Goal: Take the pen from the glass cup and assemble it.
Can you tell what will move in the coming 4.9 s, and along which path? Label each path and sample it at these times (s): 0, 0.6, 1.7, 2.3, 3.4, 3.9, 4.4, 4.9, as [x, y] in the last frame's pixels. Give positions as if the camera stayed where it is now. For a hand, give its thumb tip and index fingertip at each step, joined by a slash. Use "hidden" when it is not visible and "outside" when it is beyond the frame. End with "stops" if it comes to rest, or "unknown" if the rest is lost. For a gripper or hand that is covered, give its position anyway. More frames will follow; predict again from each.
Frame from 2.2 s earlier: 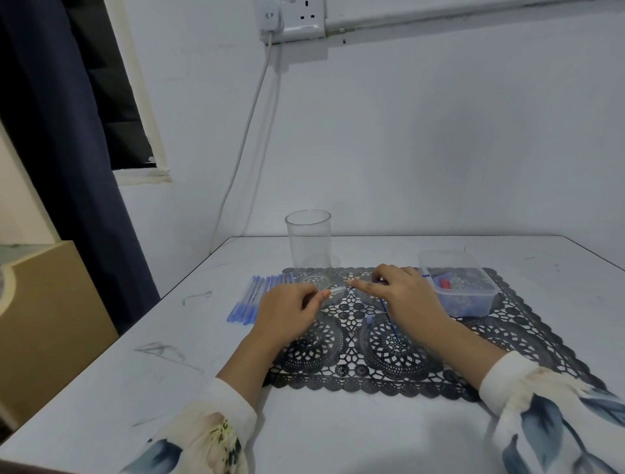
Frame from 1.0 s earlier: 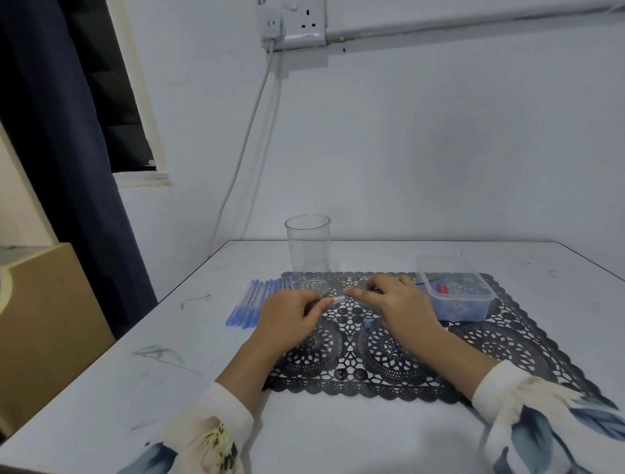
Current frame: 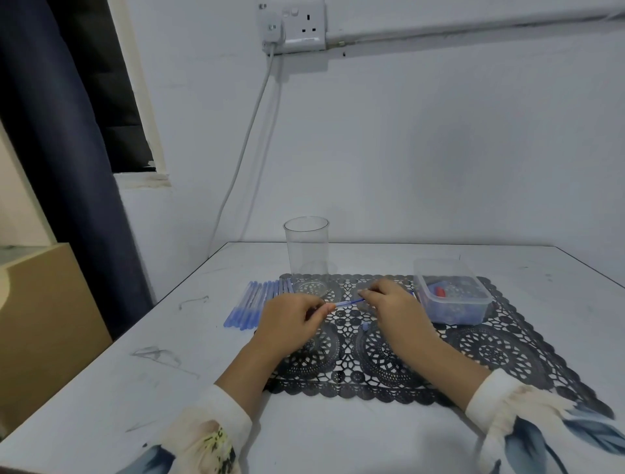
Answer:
blue pen with clear barrel: [329, 306] [333, 311] [331, 308] [334, 308] [335, 306] [336, 307] [333, 301] [303, 279]
blue ink refill: [364, 300] [345, 309] hidden hidden hidden hidden hidden hidden
small blue pen end cap: [365, 326] hidden [357, 306] [354, 304] [359, 301] [348, 289] [337, 277] [327, 266]
left hand: [334, 299]/[330, 308] [343, 305]/[331, 317] [332, 300]/[326, 309] [336, 302]/[329, 315] [340, 306]/[337, 306] [325, 310]/[337, 296] [325, 307]/[332, 297] [301, 283]/[303, 272]
right hand: [376, 321]/[363, 298] [361, 318]/[329, 281] [360, 305]/[355, 296] [357, 303]/[349, 292] [356, 295]/[353, 302] [357, 295]/[359, 305] [355, 295]/[365, 316] [338, 310]/[336, 301]

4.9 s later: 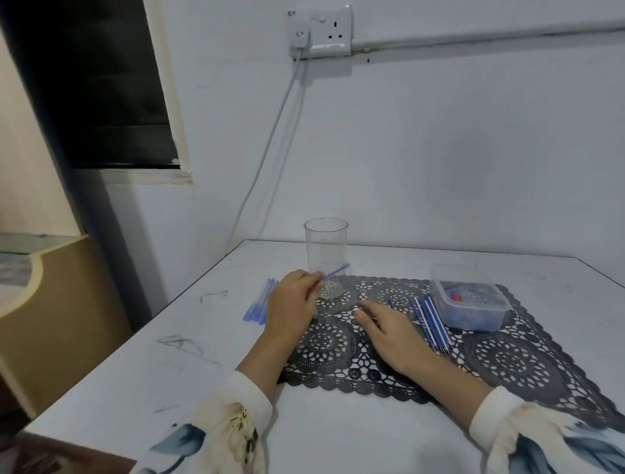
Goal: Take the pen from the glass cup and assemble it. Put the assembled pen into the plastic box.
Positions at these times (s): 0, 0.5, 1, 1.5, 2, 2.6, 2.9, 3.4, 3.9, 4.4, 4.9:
blue pen with clear barrel: [323, 278] [278, 281] [248, 312] [244, 314] [237, 314] [250, 301] stops
small blue pen end cap: [347, 266] [281, 266] hidden hidden hidden hidden hidden hidden hidden hidden hidden
bunch of blue ink refills: [424, 324] [424, 324] [424, 324] [424, 324] [424, 324] [424, 324] [424, 324] [431, 328] [423, 327] [415, 309] [402, 308]
bunch of blue ink refills: [437, 324] [437, 324] [437, 324] [437, 324] [437, 324] [437, 324] [449, 329] [454, 325] [450, 324] [441, 317] [442, 313]
left hand: [320, 281]/[322, 272] [282, 279]/[283, 288] [276, 293]/[279, 295] [271, 291]/[279, 294] [269, 293]/[275, 301] [337, 306]/[342, 305] [397, 307]/[384, 315] [440, 318]/[408, 304] [430, 321]/[410, 302] [400, 303]/[393, 296] [403, 314]/[397, 313]
right hand: [356, 309]/[354, 300] [341, 338]/[352, 306] [339, 337]/[351, 306] [339, 338]/[350, 307] [339, 335]/[349, 308] [427, 315]/[421, 318] [443, 332]/[450, 338] [443, 326]/[451, 323] [460, 325]/[453, 311] [456, 325]/[446, 317] [445, 334]/[452, 320]

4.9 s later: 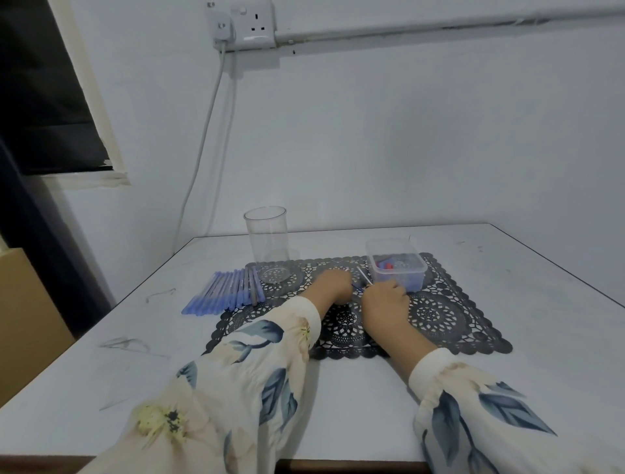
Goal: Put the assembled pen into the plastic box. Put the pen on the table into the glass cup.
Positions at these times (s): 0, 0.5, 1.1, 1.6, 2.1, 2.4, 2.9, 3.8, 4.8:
blue pen with clear barrel: [198, 294] [198, 294] [198, 294] [198, 294] [198, 294] [198, 294] [198, 294] [205, 294] [244, 188]
bunch of blue ink refills: [338, 281] [327, 282] [364, 231] [381, 242] [388, 250] [380, 246] stops
bunch of blue ink refills: [368, 280] [368, 274] [398, 220] [395, 237] [400, 239] [392, 244] [386, 247] stops
blue capped pen: [259, 285] hidden hidden hidden hidden hidden hidden [251, 283] [261, 172]
left hand: [342, 287]/[339, 287] [334, 273]/[338, 279] [360, 227]/[369, 222] [378, 239]/[379, 235] [376, 240]/[376, 233] [364, 234]/[370, 234] [291, 259]/[295, 258] [190, 292]/[192, 291] [253, 188]/[253, 189]
right hand: [377, 298]/[384, 286] [380, 292]/[377, 298] [405, 241]/[403, 251] [401, 246]/[401, 246] [400, 251]/[396, 247] [404, 250]/[399, 245] [324, 264]/[310, 264] [263, 286]/[260, 291] [273, 181]/[271, 180]

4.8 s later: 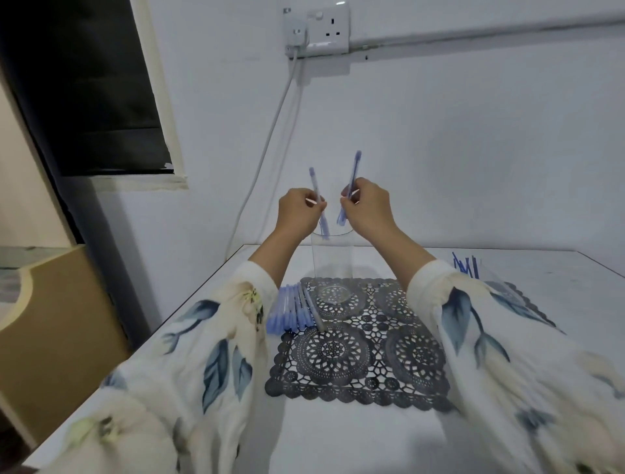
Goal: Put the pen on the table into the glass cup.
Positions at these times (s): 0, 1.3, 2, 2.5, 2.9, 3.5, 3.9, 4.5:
blue pen with clear barrel: [318, 202] [330, 265] [330, 265] [330, 265] [330, 265] hidden hidden hidden
blue capped pen: [350, 189] [333, 267] [333, 267] [333, 267] [333, 267] hidden hidden hidden
blue capped pen: [274, 310] [259, 313] [262, 260] [316, 187] [321, 229] hidden hidden hidden
dark pen with clear barrel: [313, 309] [313, 308] [323, 284] [349, 185] [343, 209] hidden hidden hidden
blue capped pen: hidden [270, 311] [270, 311] [270, 311] [270, 311] [270, 311] [266, 311] [260, 288]
blue capped pen: hidden [306, 306] [306, 306] [306, 306] [306, 306] [306, 306] [307, 306] [317, 296]
left hand: [324, 202]/[323, 203] [262, 308]/[253, 301] [265, 256]/[263, 250] [318, 189]/[312, 182] [326, 223]/[318, 218] [284, 250]/[282, 251] [272, 303]/[264, 296] [264, 281]/[257, 277]
right hand: [347, 196]/[344, 195] [316, 294]/[308, 290] [327, 289]/[327, 285] [342, 201]/[345, 189] [339, 219]/[335, 205] [353, 242]/[337, 223] [313, 295]/[301, 293] [325, 296]/[320, 289]

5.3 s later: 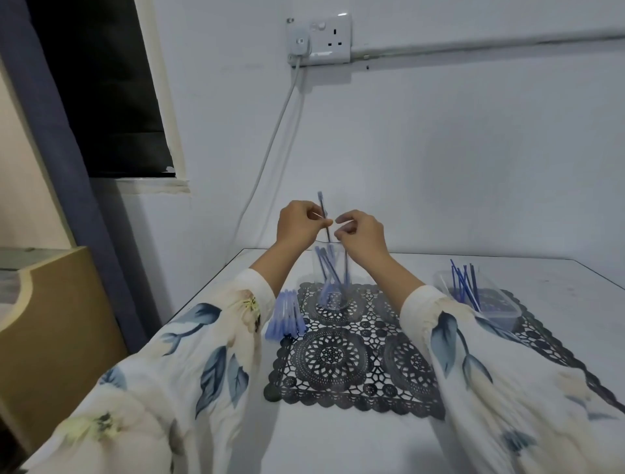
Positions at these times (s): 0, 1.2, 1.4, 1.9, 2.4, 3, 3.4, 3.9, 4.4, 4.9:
blue capped pen: [274, 316] [273, 315] [266, 315] [283, 230] [320, 215] hidden hidden hidden hidden hidden
blue capped pen: [299, 313] [296, 314] [302, 310] [320, 251] [344, 211] hidden hidden hidden hidden hidden
blue capped pen: hidden hidden [278, 317] [278, 317] [278, 317] [278, 317] [277, 316] [269, 317] [268, 299] [298, 198]
blue capped pen: hidden hidden [291, 315] [291, 315] [291, 315] [291, 315] [290, 315] [295, 311] [308, 319] [342, 203]
left hand: [332, 220]/[323, 217] [278, 310]/[268, 309] [273, 311]/[262, 303] [286, 230]/[278, 217] [325, 209]/[318, 206] [308, 229]/[306, 227] [282, 305]/[271, 302] [271, 306]/[261, 302] [266, 291]/[264, 288] [296, 185]/[294, 185]
right hand: [343, 232]/[336, 224] [301, 313]/[297, 312] [309, 317]/[306, 318] [320, 266]/[321, 265] [340, 213]/[339, 212] [341, 229]/[332, 227] [294, 302]/[285, 303] [302, 315]/[300, 313] [313, 319]/[314, 320] [337, 220]/[334, 219]

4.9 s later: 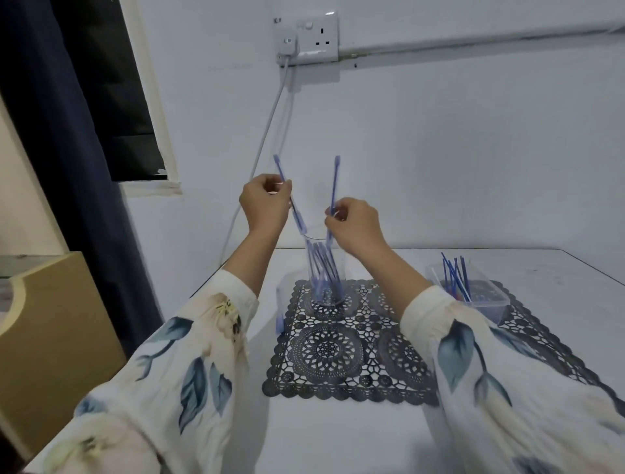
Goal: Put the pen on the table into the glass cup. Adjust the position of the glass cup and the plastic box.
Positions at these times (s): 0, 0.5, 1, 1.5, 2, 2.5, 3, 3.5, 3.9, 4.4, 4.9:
clear glass cup: [326, 267] [326, 267] [326, 267] [326, 267] [326, 267] [326, 267] [326, 267] [326, 267] [326, 267] [331, 265] [384, 267]
clear plastic box: [473, 294] [473, 294] [473, 294] [473, 294] [473, 294] [473, 294] [473, 294] [473, 294] [473, 294] [460, 296] [432, 298]
blue capped pen: [290, 195] [318, 231] hidden hidden hidden hidden hidden hidden hidden hidden hidden
blue capped pen: [333, 199] [341, 263] hidden hidden hidden hidden hidden hidden hidden hidden hidden
blue capped pen: [279, 311] [279, 311] [279, 311] [279, 311] [297, 314] [308, 206] [333, 228] hidden hidden hidden hidden
left hand: [288, 183]/[286, 183] [319, 221]/[314, 223] [272, 251]/[276, 251] [259, 300]/[262, 304] [261, 301]/[260, 296] [266, 303]/[264, 304] [264, 304]/[261, 311] [263, 303]/[264, 311] [298, 283]/[290, 273] [346, 282]/[312, 275] [386, 291]/[358, 276]
right hand: [329, 216]/[326, 215] [339, 223]/[331, 220] [319, 248]/[306, 247] [283, 309]/[276, 311] [296, 318]/[298, 318] [308, 220]/[299, 210] [328, 224]/[329, 223] [346, 226]/[338, 222] [440, 272]/[433, 264] [467, 291]/[484, 284] [432, 288]/[443, 286]

